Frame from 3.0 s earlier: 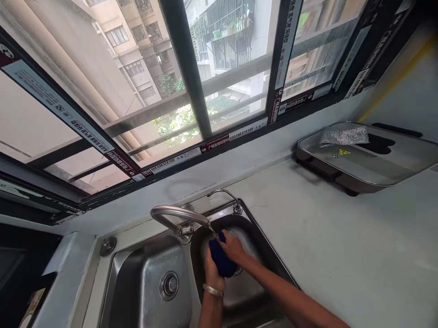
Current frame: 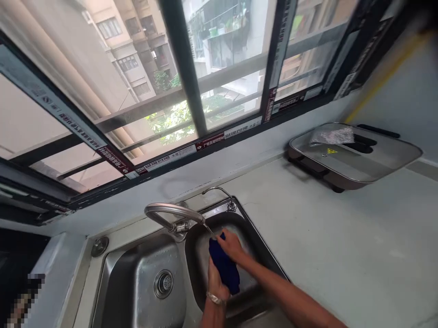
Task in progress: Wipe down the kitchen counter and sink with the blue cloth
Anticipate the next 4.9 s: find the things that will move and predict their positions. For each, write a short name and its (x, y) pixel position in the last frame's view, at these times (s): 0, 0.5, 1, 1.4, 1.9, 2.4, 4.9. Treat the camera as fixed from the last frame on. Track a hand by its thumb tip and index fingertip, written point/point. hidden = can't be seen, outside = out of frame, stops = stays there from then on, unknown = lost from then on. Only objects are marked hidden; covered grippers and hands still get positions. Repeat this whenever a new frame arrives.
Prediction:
blue cloth: (224, 264) (281, 232) (280, 235) (289, 245) (287, 251) (287, 247) (214, 257)
right hand: (214, 241)/(216, 248) (275, 196)/(271, 195) (266, 216)/(264, 218) (274, 233)/(277, 238) (276, 235)/(277, 241) (273, 236)/(273, 239) (211, 239)/(213, 245)

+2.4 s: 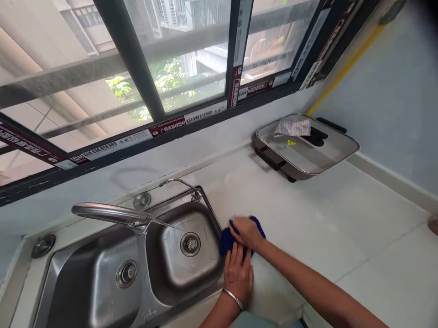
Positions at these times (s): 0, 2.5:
blue cloth: (241, 237) (170, 253)
left hand: (249, 268)/(249, 251) (157, 237)/(166, 240)
right hand: (229, 228)/(230, 230) (168, 236)/(171, 241)

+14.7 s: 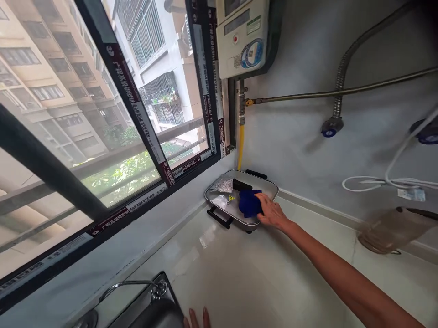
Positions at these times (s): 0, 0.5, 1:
blue cloth: (250, 203) (237, 205) (265, 194)
right hand: (260, 212)/(253, 197) (227, 214)/(225, 201) (267, 202)/(264, 192)

